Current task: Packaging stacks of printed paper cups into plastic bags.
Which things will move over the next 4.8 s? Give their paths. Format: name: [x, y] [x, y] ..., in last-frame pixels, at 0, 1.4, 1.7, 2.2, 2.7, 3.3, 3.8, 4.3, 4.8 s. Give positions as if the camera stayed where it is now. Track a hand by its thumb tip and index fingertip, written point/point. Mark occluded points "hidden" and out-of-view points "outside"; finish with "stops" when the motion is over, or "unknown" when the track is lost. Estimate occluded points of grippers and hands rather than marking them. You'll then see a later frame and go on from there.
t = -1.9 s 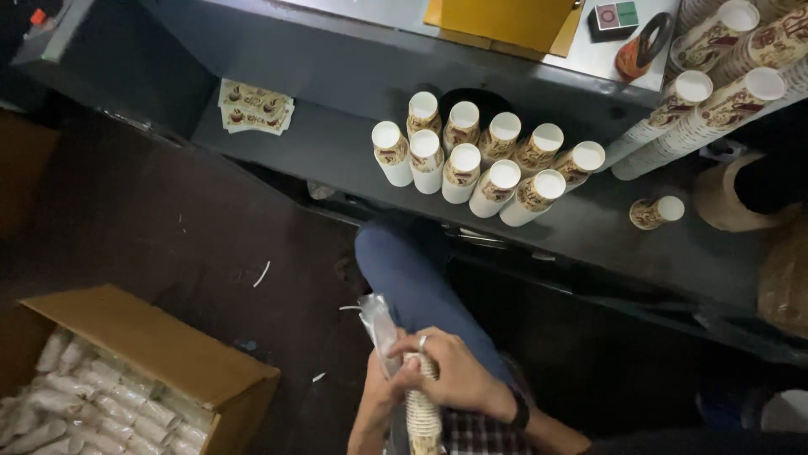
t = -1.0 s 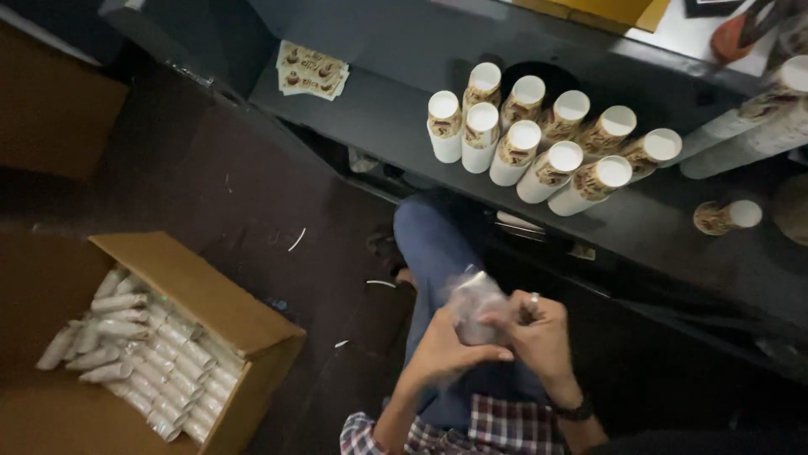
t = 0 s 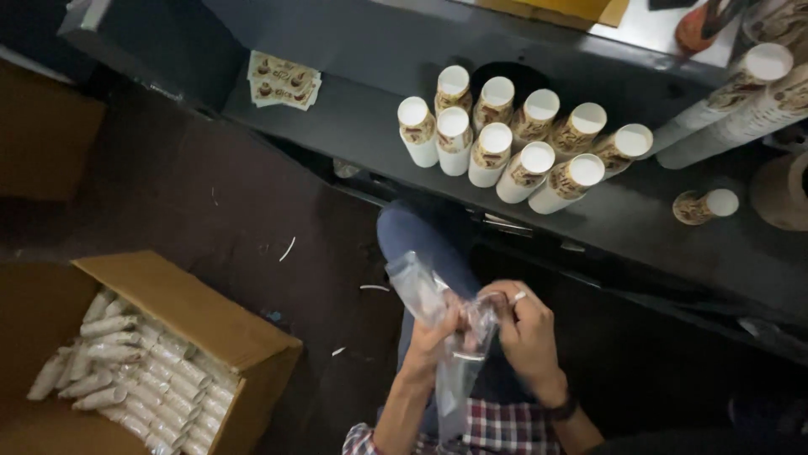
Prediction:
bundle of clear plastic bags: [432, 316] [506, 259] [484, 282] [417, 342] [424, 335] [434, 326] [427, 327] [440, 321] [428, 309]
stack of printed paper cups: [567, 185] [560, 255] [431, 399] [469, 397] [120, 390] hidden hidden hidden hidden
clear plastic bag: [472, 335] [552, 264] [443, 388] [467, 392] [125, 390] hidden hidden hidden hidden
clear plastic bag: hidden hidden hidden hidden hidden [470, 335] [476, 306] [411, 359] [429, 359]
left hand: [458, 314]/[464, 311] [523, 233]/[522, 230] [501, 309]/[498, 311] [439, 350]/[447, 335] [365, 352]/[365, 348] [452, 316]/[462, 326] [464, 330]/[464, 322] [466, 317]/[466, 314] [468, 317]/[468, 315]
right hand: [493, 294]/[482, 295] [562, 229]/[573, 218] [493, 347]/[475, 346] [457, 315]/[445, 313] [468, 304]/[457, 293] [478, 307]/[474, 311] [503, 296]/[502, 267] [479, 306]/[467, 300] [485, 319]/[486, 335]

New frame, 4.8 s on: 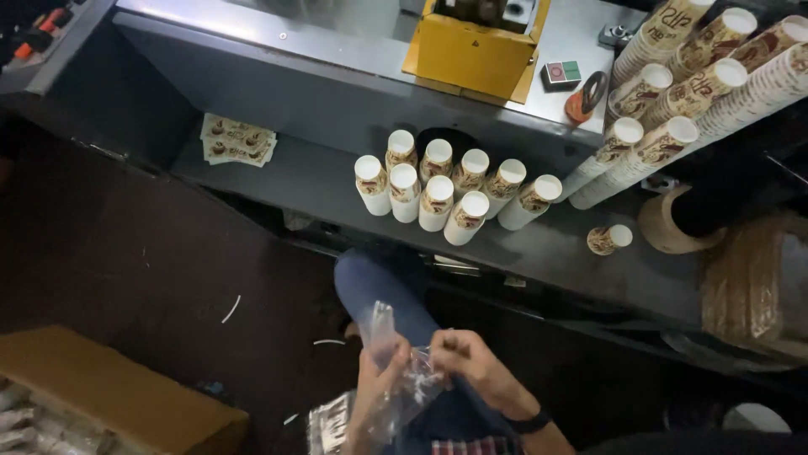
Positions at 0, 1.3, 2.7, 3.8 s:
bundle of clear plastic bags: [381, 348] [435, 289] [390, 348] [395, 356]
stack of printed paper cups: [466, 217] [405, 388] hidden hidden
clear plastic bag: [385, 398] [413, 379] hidden hidden
left hand: [419, 351]/[420, 350] [451, 301]/[455, 305] [404, 359]/[387, 317] [414, 357]/[420, 357]
right hand: [435, 350]/[438, 366] [460, 343]/[444, 344] [393, 353]/[395, 349] [443, 336]/[438, 353]

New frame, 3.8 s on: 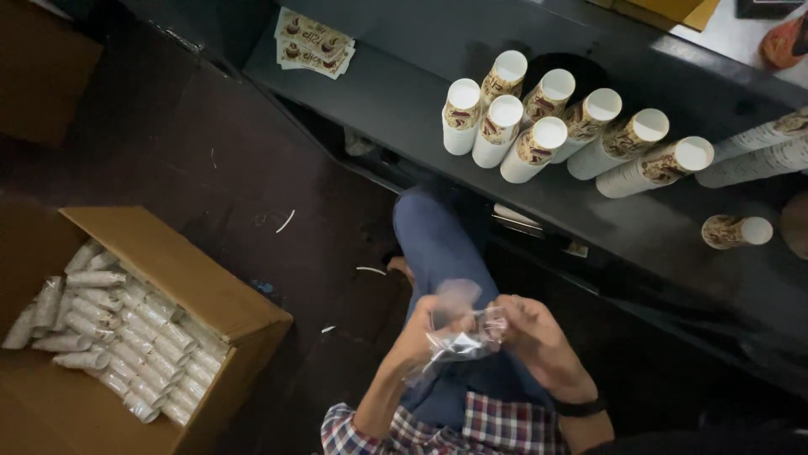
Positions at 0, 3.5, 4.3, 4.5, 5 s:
bundle of clear plastic bags: [448, 313] [484, 270] [461, 269] [534, 326] [517, 321]
long stack of printed paper cups: hidden hidden [674, 282] [675, 279] [600, 264]
left hand: [471, 319]/[474, 320] [493, 238]/[512, 239] [501, 265]/[514, 245] [563, 332]/[600, 287] [553, 314]/[572, 258]

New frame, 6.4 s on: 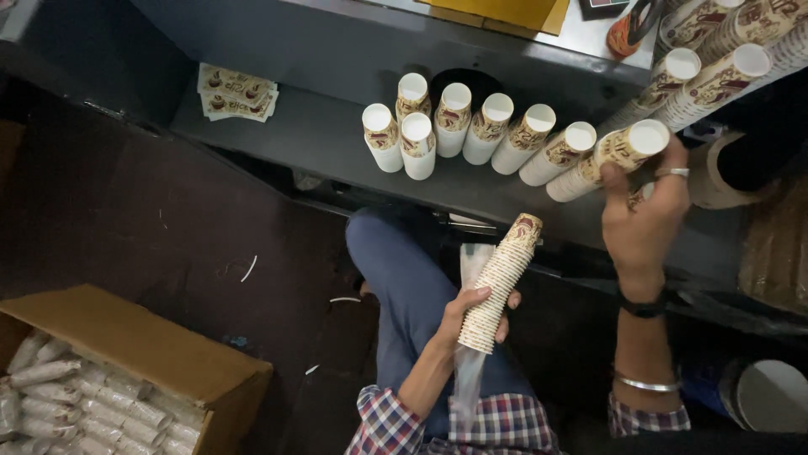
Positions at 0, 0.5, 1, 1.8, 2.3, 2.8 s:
long stack of printed paper cups: [500, 283] [501, 284] [521, 296] [511, 298] stops
stack of printed paper cups: [606, 162] [611, 158] [590, 181] stops
stack of printed paper cups: hidden hidden hidden [620, 237] [621, 202] [621, 202]
short stack of printed paper cups: [658, 199] [658, 199] [658, 199] [658, 199] [658, 199] [670, 227]
left hand: [485, 288]/[514, 273] [485, 290]/[513, 265] [495, 300]/[521, 268] [504, 297]/[519, 282] [506, 300]/[517, 278] [508, 300]/[517, 290]
right hand: [600, 163]/[641, 138] [615, 158]/[660, 130] [563, 257]/[538, 248] [576, 261]/[606, 234] [591, 239]/[641, 217] [650, 239]/[696, 209]

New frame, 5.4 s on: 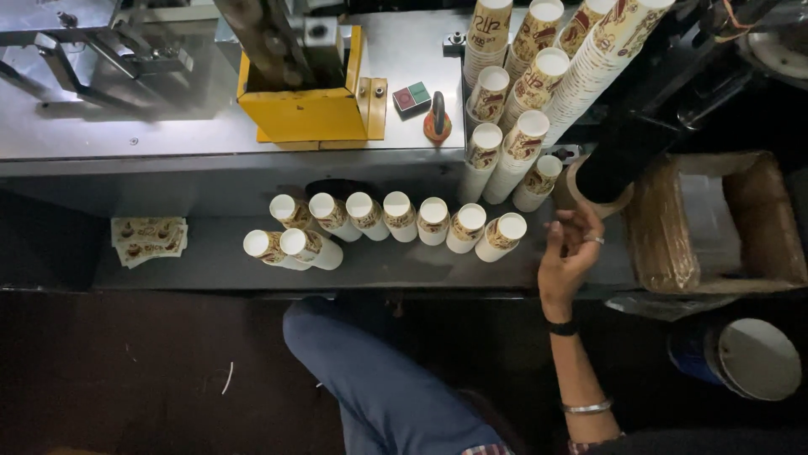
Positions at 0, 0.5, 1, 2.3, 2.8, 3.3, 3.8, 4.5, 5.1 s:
bundle of clear plastic bags: hidden hidden [303, 447] [360, 402] [414, 396] [455, 295] [409, 334] [333, 427] [348, 420]
stack of printed paper cups: [500, 238] [500, 238] [500, 238] [500, 238] [500, 238] [500, 238] [437, 386] outside hidden
clear plastic bag: hidden hidden hidden [397, 405] [380, 442] [524, 272] [433, 402] outside hidden
right hand: [555, 224]/[578, 205] [552, 221]/[573, 203] [497, 291]/[510, 268] [410, 357]/[400, 351] [430, 397]/[430, 405] [516, 245]/[517, 243] [459, 344]/[457, 347] outside/[324, 443] [330, 435]/[321, 415]

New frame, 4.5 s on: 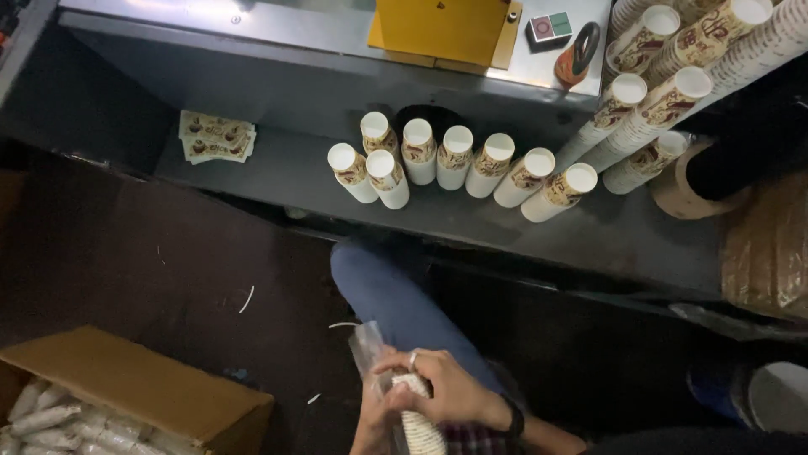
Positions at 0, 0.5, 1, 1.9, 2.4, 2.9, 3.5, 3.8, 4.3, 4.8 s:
bundle of clear plastic bags: [372, 360] [391, 357] [412, 354] [421, 356] [473, 344] [495, 249] [406, 362] [377, 387] outside [410, 353]
stack of printed paper cups: [559, 192] [559, 192] [559, 192] [559, 192] [559, 192] [558, 231] [426, 444] [426, 407] outside hidden
clear plastic bag: hidden hidden [443, 333] [445, 375] [462, 399] [555, 240] [426, 429] [420, 396] outside hidden
right hand: [392, 394]/[380, 369] [386, 363]/[376, 344] [463, 334]/[469, 353] [479, 323]/[471, 343] [511, 369]/[497, 364] [565, 219]/[568, 212] [433, 393]/[430, 407] [407, 329]/[395, 330] [425, 326]/[411, 318] [416, 361]/[419, 366]

